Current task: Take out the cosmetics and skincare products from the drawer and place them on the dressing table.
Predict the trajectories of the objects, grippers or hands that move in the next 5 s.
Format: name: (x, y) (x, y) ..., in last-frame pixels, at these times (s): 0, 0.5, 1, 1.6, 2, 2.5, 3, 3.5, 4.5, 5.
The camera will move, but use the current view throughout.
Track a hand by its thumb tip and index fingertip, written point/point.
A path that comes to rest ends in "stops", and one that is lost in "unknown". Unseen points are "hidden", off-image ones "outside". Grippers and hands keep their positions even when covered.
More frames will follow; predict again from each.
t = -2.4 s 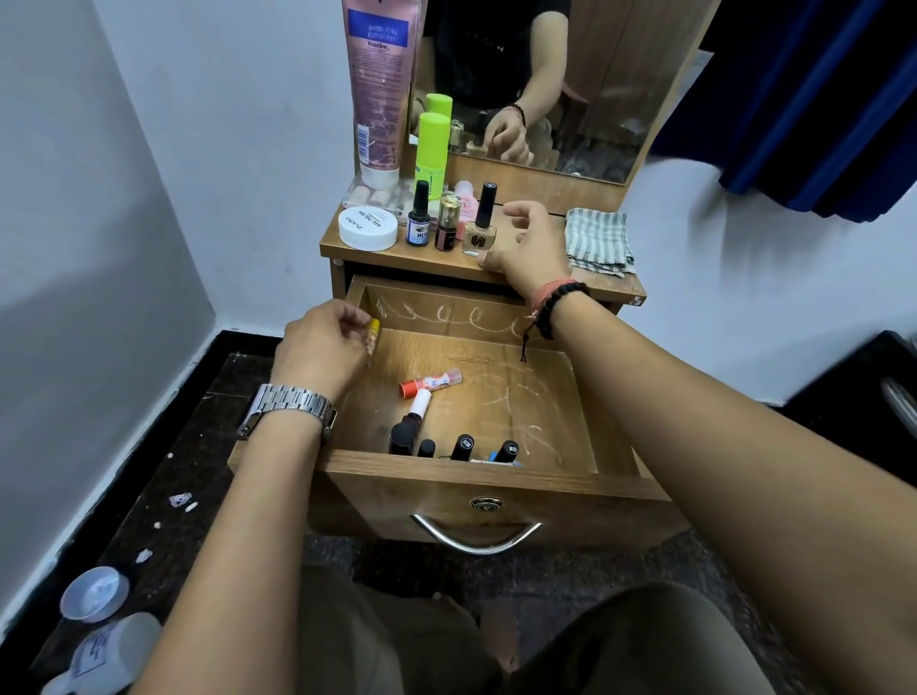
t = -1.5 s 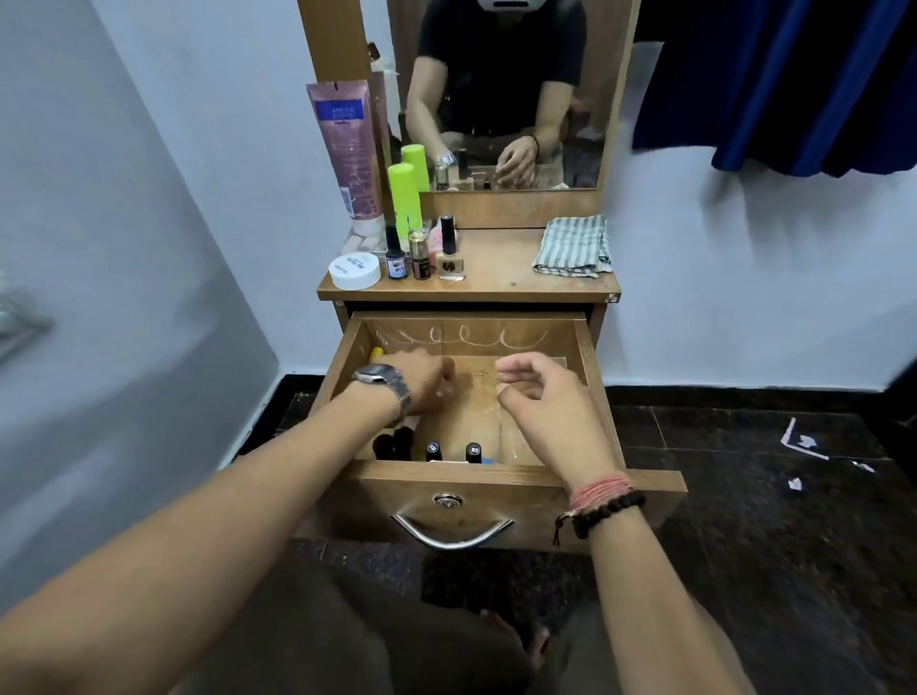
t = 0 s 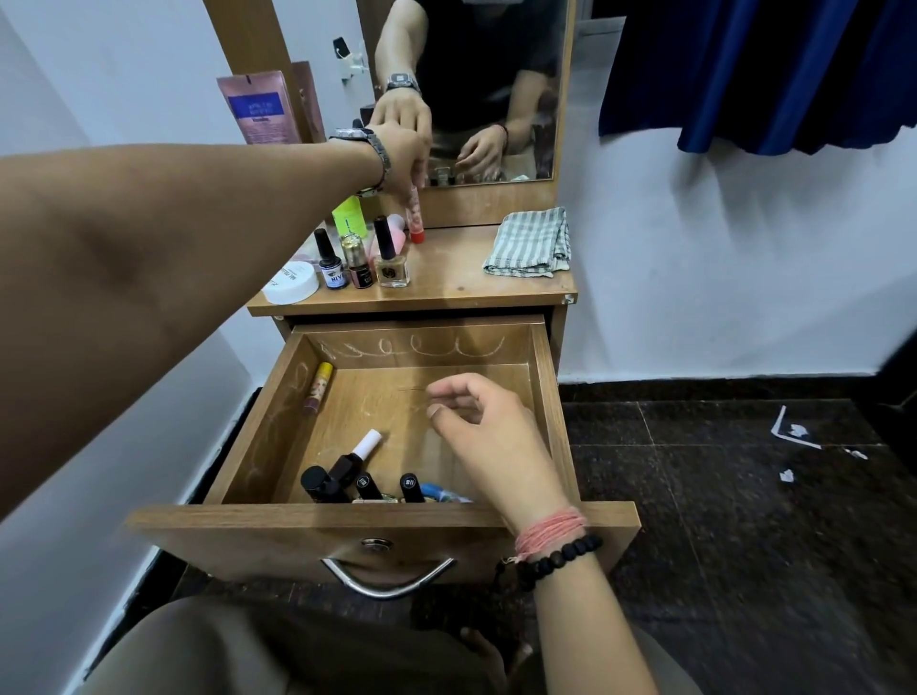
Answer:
lip balm with yellow cap: (318, 387) (318, 387) (339, 380) (372, 369) (429, 202) (414, 230) (414, 229) (394, 222) stops
right hand: (429, 404)/(423, 389) (434, 401)/(426, 391) (431, 408)/(425, 398) (432, 404)/(425, 395) (428, 407)/(420, 395) (429, 403)/(420, 395) (425, 411)/(417, 401) (426, 442)/(420, 438) (473, 384)/(466, 379) (463, 380)/(460, 380)

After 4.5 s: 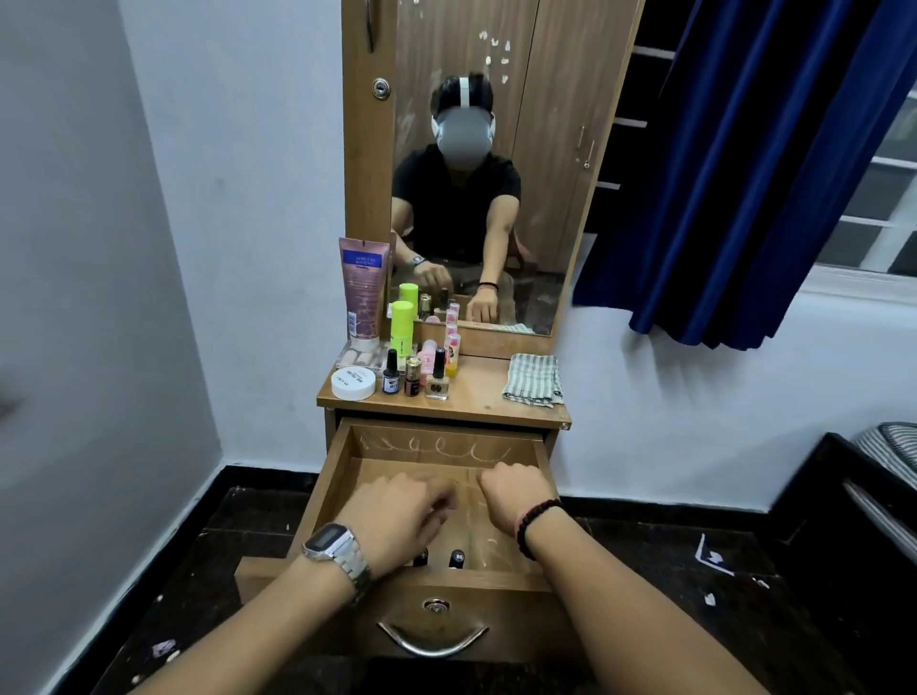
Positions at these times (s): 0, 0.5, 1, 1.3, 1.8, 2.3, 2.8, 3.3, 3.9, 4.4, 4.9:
yellow nail polish with black cap: (457, 559) (457, 559) (457, 559) (457, 559) (452, 533) (447, 507) (484, 404) (458, 372) stops
left hand: (448, 497)/(458, 489) (420, 596)/(475, 560) (595, 612)/(617, 565) (467, 538)/(485, 484) (467, 555)/(476, 562) (449, 480)/(458, 471) (442, 470)/(445, 456) (384, 506)/(391, 485) (398, 545)/(398, 528) (392, 540)/(406, 546) (396, 545)/(405, 550)
right hand: (501, 483)/(491, 479) (491, 479)/(482, 479) (486, 487)/(481, 483) (482, 486)/(475, 481) (487, 497)/(474, 498) (469, 502)/(446, 493) (476, 405)/(479, 391) (454, 374)/(457, 361) (462, 493)/(462, 491) (459, 566)/(454, 566) (473, 564)/(461, 571)

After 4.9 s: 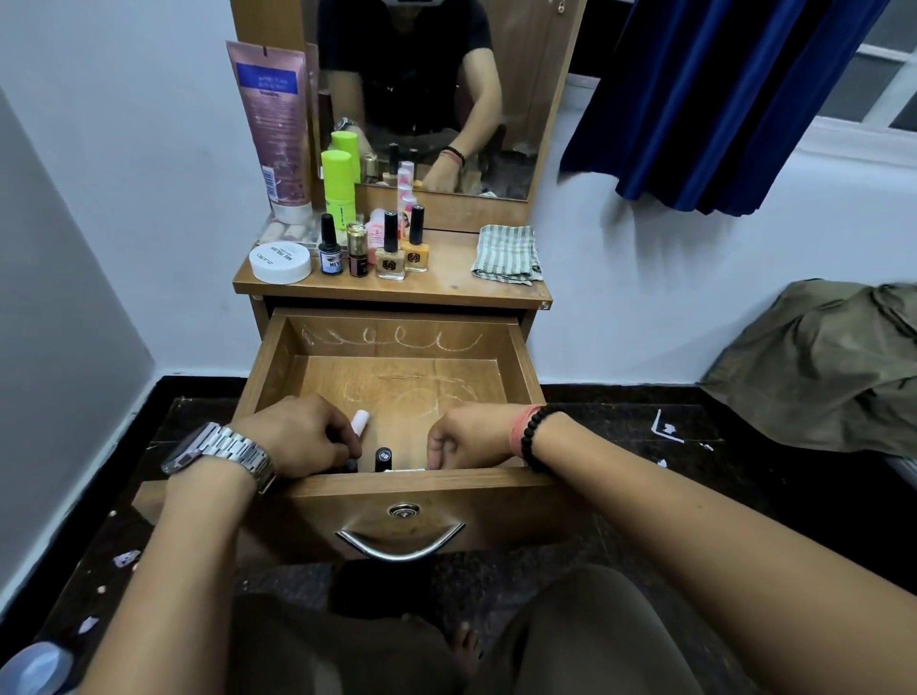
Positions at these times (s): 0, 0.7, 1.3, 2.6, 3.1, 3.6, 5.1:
lip balm with blue cap: hidden (443, 440) (473, 219) (428, 206) stops
small brown bottle with black cap: hidden (339, 435) (349, 419) (364, 419) (367, 361) (416, 316) (442, 235)
left hand: (352, 449)/(364, 452) (341, 451)/(361, 441) (350, 447)/(372, 430) (367, 440)/(386, 413) (378, 369)/(378, 335) (394, 335)/(388, 308) (371, 393)/(375, 381)
right hand: (445, 461)/(432, 467) (441, 441)/(437, 426) (466, 237)/(474, 217) (425, 204)/(434, 167) (390, 378)/(378, 336) (416, 340)/(421, 321) (424, 394)/(430, 349)

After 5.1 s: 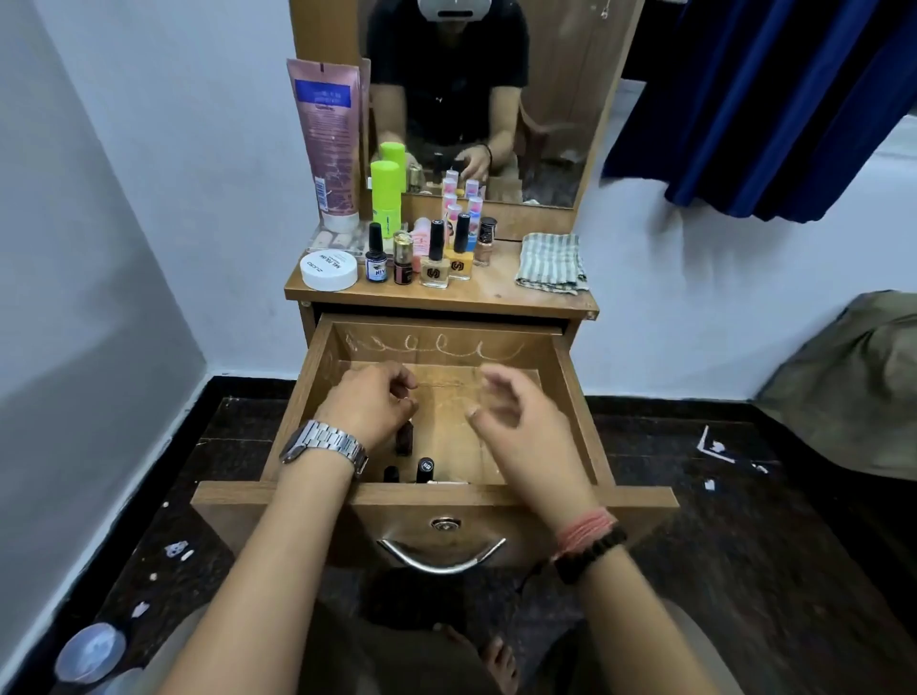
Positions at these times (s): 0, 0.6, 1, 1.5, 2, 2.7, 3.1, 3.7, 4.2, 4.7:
dark nail polish with white cap: (404, 430) (419, 429) (450, 384) (509, 336) (524, 188) (498, 222) stops
green nail polish with black cap: (426, 471) (426, 471) (426, 471) (426, 471) (426, 471) (426, 471) (426, 471) (426, 471) (461, 421) (496, 373)
dark red nail polish with black cap: (391, 476) (391, 476) (391, 476) (391, 476) (391, 476) (391, 476) (403, 466) (420, 452) (398, 453) (450, 392)
left hand: (413, 400)/(417, 389) (407, 444)/(418, 430) (451, 398)/(463, 378) (539, 341)/(532, 322) (537, 176)/(538, 166) (526, 181)/(527, 182) unknown
right hand: (469, 404)/(475, 358) (456, 423)/(449, 390) (478, 408)/(485, 364) (496, 369)/(503, 345) (494, 385)/(495, 354) (505, 385)/(502, 355) (525, 368)/(523, 351) (473, 394)/(463, 399) (414, 459)/(430, 458) (471, 383)/(469, 384)

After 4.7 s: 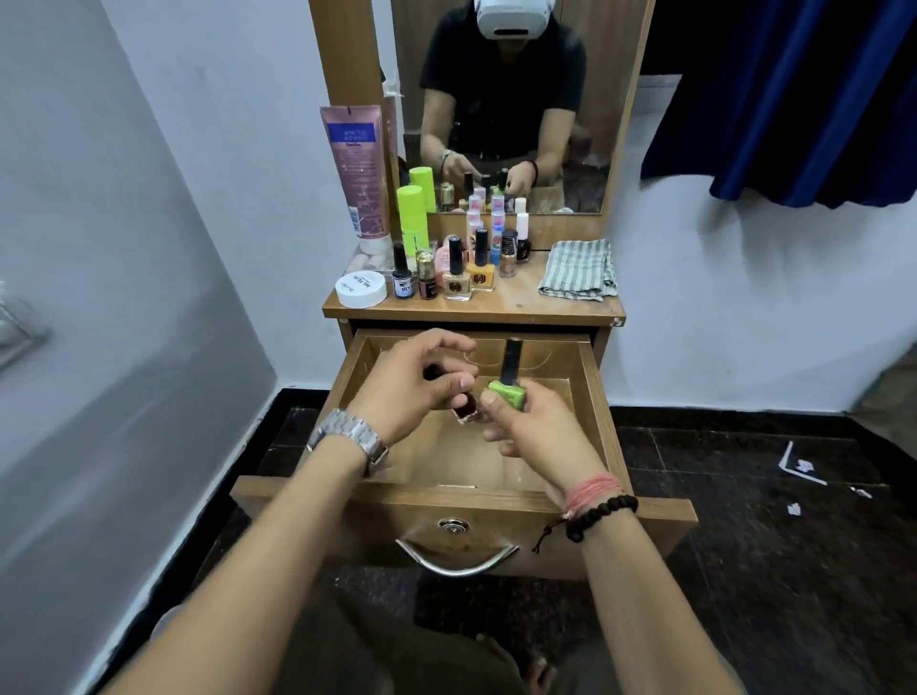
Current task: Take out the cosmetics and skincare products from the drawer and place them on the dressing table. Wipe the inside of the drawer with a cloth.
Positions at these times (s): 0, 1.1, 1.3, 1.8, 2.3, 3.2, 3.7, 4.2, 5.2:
green nail polish with black cap: (507, 381) (519, 256) (509, 262) stops
dark red nail polish with black cap: (456, 400) (456, 449) (457, 450) (439, 423) (460, 389) (501, 280) stops
green and white checked cloth: (577, 269) (577, 269) (577, 269) (577, 269) (577, 269) (577, 269) (596, 266) (626, 332) (502, 584)
left hand: (468, 381)/(476, 350) (442, 414)/(467, 401) (440, 416)/(468, 398) (439, 397)/(460, 380) (456, 392)/(462, 360) (510, 264)/(509, 248) (607, 288)/(604, 262) (633, 348)/(627, 336) (407, 532)/(403, 599)
right hand: (482, 391)/(480, 392) (514, 262)/(523, 250) (508, 268)/(517, 243) (450, 449)/(432, 402) (459, 406)/(470, 375) (600, 370)/(608, 355) (605, 378)/(616, 361) (668, 350)/(626, 336) (647, 597)/(537, 558)

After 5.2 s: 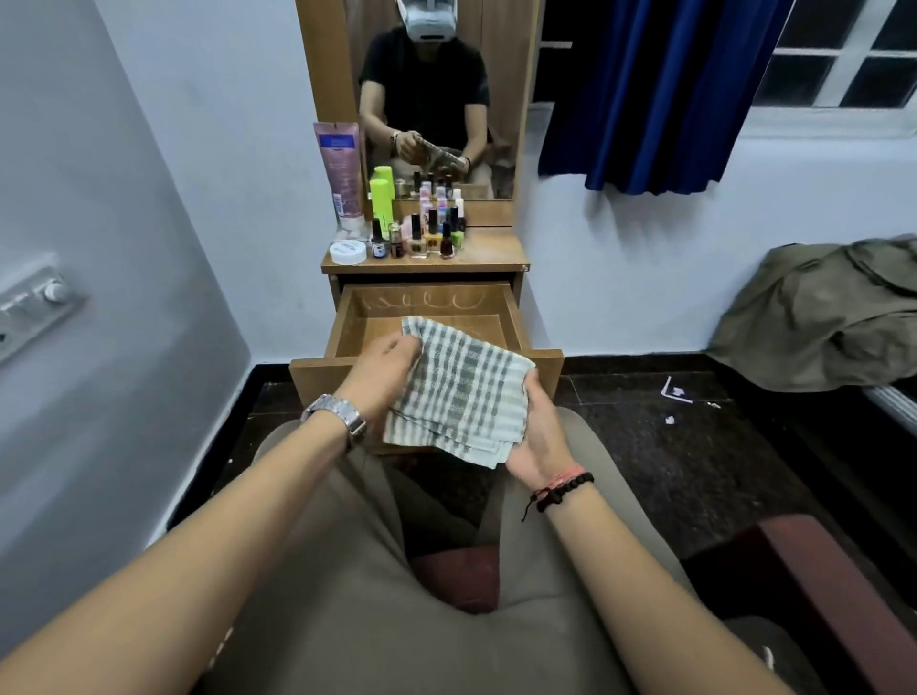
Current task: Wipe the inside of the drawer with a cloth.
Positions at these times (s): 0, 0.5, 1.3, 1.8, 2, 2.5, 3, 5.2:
green and white checked cloth: (461, 391) (475, 371) (410, 344) (380, 348) (370, 365) (470, 343) (384, 343) (359, 337)
left hand: (415, 338)/(416, 364) (471, 310)/(454, 323) (327, 345)/(338, 329) (328, 348)/(335, 331) (329, 345)/(337, 334) (328, 347)/(339, 335) (328, 347)/(339, 333) (315, 343)/(312, 320)
right hand: (530, 368)/(479, 371) (478, 369)/(465, 354) (393, 352)/(404, 333) (372, 343)/(367, 327) (370, 372)/(360, 365) (471, 334)/(462, 335) (395, 336)/(383, 335) (311, 311)/(350, 324)

